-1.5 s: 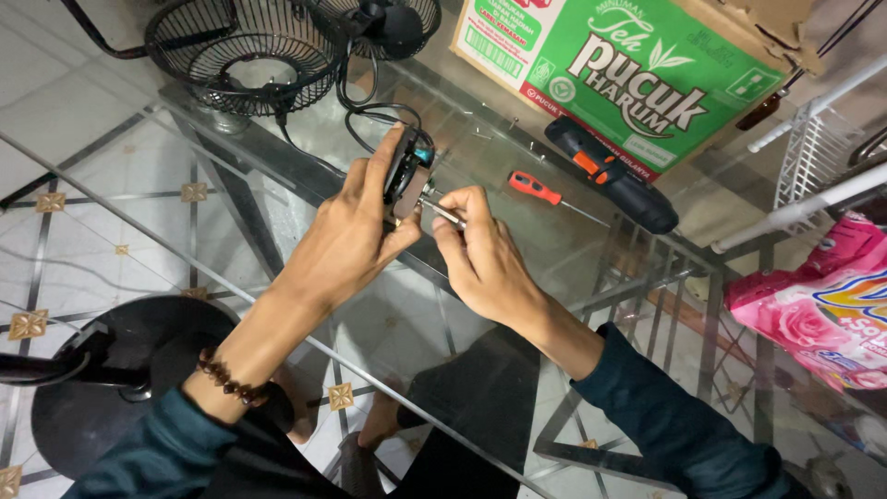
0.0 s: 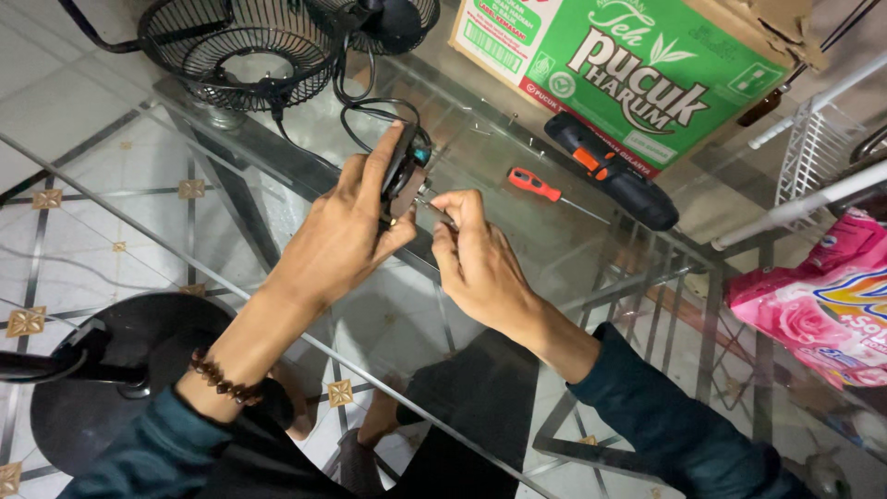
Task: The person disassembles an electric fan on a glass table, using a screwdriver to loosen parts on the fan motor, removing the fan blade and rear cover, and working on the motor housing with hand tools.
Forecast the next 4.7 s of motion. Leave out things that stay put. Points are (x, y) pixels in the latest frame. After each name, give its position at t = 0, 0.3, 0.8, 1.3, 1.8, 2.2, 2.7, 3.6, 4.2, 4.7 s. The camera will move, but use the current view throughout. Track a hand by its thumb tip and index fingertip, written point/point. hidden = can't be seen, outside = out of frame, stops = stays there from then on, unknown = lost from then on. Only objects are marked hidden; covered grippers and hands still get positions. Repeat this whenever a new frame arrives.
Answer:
right hand: (439, 223)/(446, 204) (441, 219)/(452, 210) (441, 207)/(437, 231) (434, 217)/(443, 213) (441, 210)/(431, 224) (439, 219)/(447, 200) (448, 215)/(451, 206) (437, 216)/(446, 206) (443, 206)/(429, 215) (441, 216)/(446, 206)

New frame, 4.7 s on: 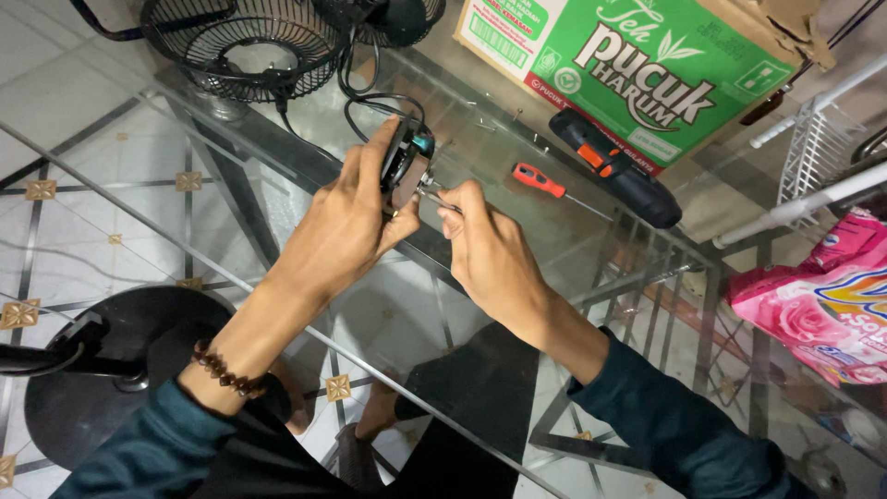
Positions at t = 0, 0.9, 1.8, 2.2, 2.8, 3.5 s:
right hand: (445, 211)/(450, 200) (439, 211)/(442, 200) (441, 216)/(445, 199) (444, 211)/(447, 199) (448, 209)/(448, 218) (442, 211)/(450, 202)

